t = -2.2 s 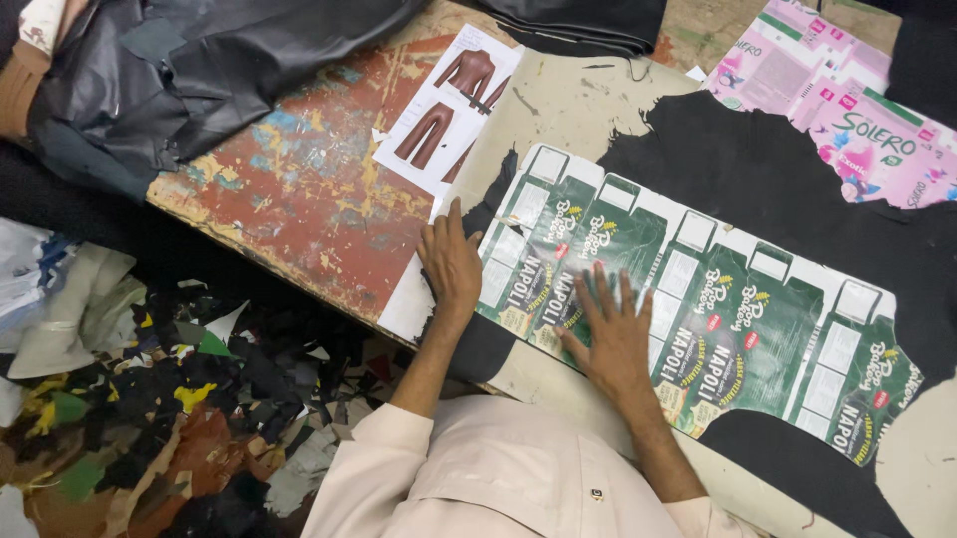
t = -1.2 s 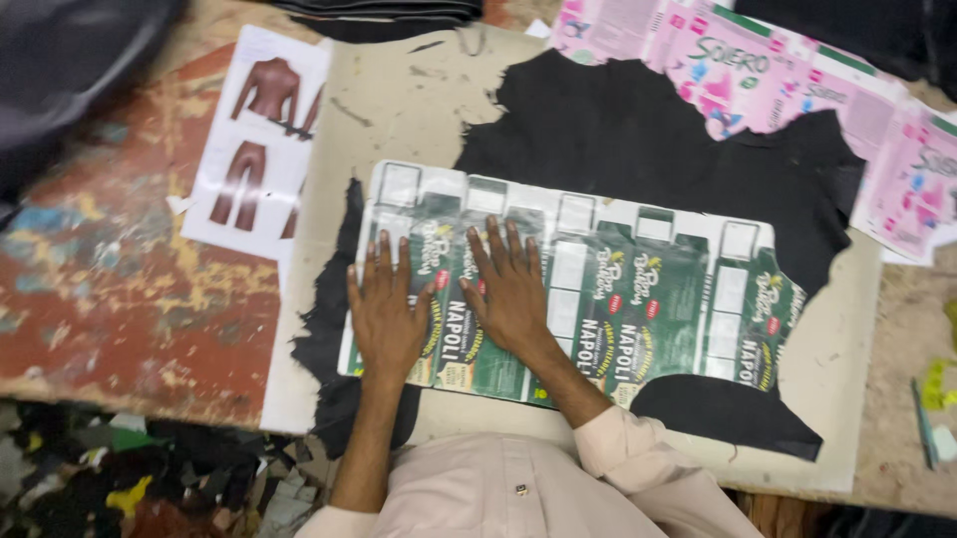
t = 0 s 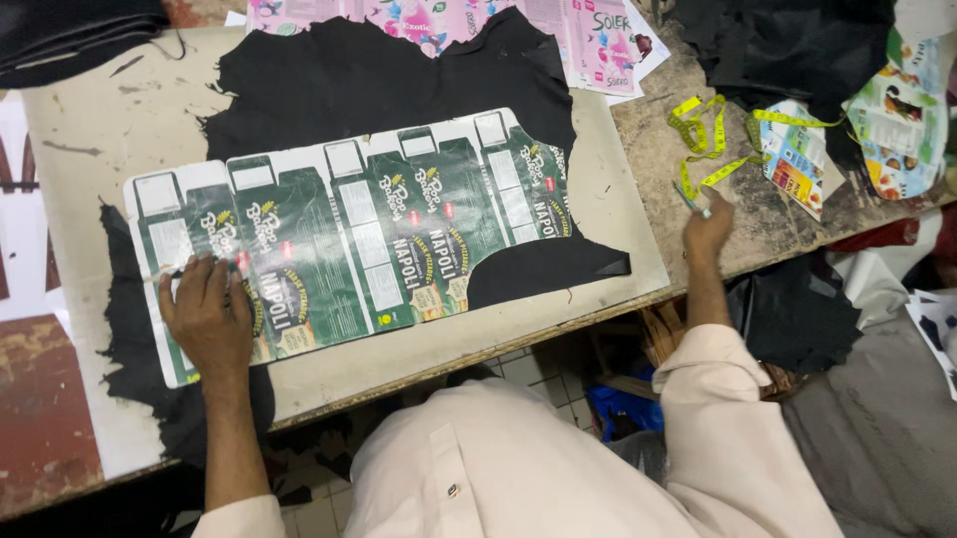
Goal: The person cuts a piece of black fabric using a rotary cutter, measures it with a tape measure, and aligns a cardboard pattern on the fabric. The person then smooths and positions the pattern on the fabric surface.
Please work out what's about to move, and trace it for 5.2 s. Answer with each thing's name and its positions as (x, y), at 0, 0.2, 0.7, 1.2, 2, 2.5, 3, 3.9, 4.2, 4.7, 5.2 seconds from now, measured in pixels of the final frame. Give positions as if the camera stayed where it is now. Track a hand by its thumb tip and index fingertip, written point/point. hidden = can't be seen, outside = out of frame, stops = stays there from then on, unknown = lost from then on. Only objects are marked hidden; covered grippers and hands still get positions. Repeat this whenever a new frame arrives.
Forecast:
green and white cardboard pattern: (351, 239) (360, 234) (368, 222) (380, 219) stops
pale green tailor's chalk: (703, 209) (723, 222) (691, 188) (287, 376) (143, 401) (316, 356) (266, 358) (149, 266) (157, 314) (169, 389) (128, 151)
left hand: (237, 280)/(225, 268) (285, 297)/(270, 285) (325, 312)/(279, 300) (162, 368)/(170, 344) (184, 342)/(185, 328) (164, 336)/(169, 334) (186, 381)/(109, 377) (298, 318)/(253, 294) (288, 319)/(236, 306) (290, 326)/(252, 321) (283, 325)/(215, 310)
right hand: (692, 196)/(702, 164) (718, 211)/(724, 183) (662, 182)/(664, 179) (290, 358)/(260, 350) (195, 372)/(168, 365) (336, 333)/(311, 323) (283, 343)/(266, 328) (192, 243)/(166, 230) (202, 316)/(163, 338) (217, 339)/(174, 366) (165, 128)/(138, 131)

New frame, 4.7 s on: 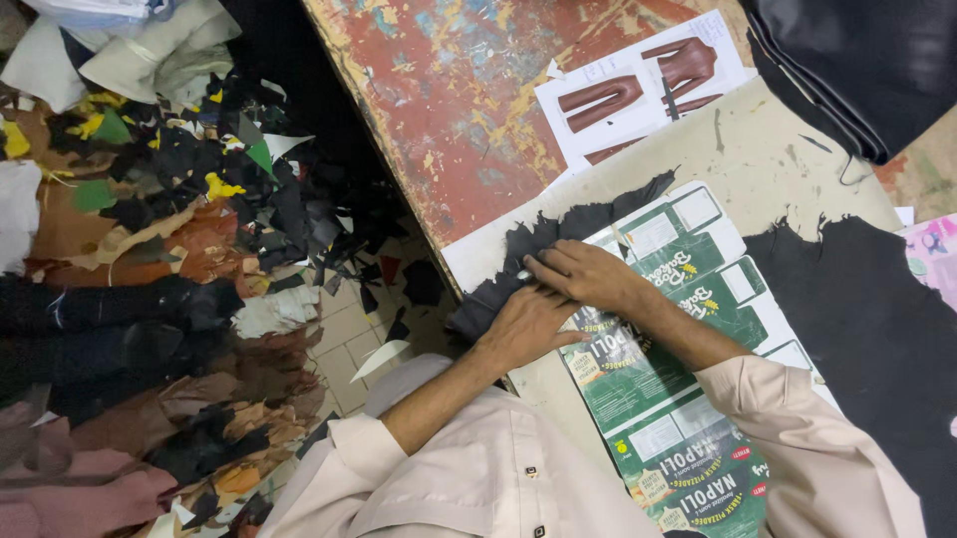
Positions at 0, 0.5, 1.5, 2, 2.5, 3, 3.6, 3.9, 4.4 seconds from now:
green and white cardboard pattern: (695, 392) (695, 392) (688, 381) (688, 356) (686, 358) (693, 367) stops
pale green tailor's chalk: (525, 273) (737, 178) outside outside outside outside outside stops
left hand: (587, 342)/(581, 302) (590, 340)/(594, 280) (578, 357)/(592, 330) (603, 412)/(605, 377) (557, 287)/(541, 248) (553, 283)/(539, 252) (554, 287)/(539, 251) (557, 290)/(540, 252) (561, 293)/(543, 254)
right hand: (561, 281)/(532, 257) (758, 187)/(748, 167) outside outside outside outside outside outside outside

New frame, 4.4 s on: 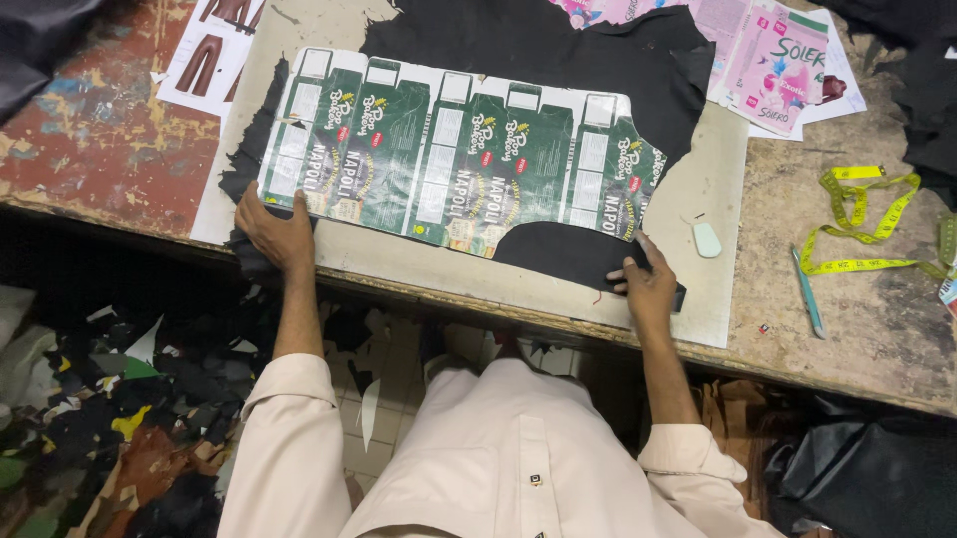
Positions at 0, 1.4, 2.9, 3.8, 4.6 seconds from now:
pale green tailor's chalk: (706, 239) (706, 239) (705, 232) (533, 220) (520, 227)
left hand: (302, 191)/(252, 176) (307, 192)/(260, 176) (366, 203)/(342, 184) (467, 243)/(420, 207) (465, 243)/(420, 207)
right hand: (626, 260)/(637, 231) (620, 226)/(656, 196) (697, 240)/(715, 220) (557, 222)/(536, 209) (545, 234)/(518, 221)

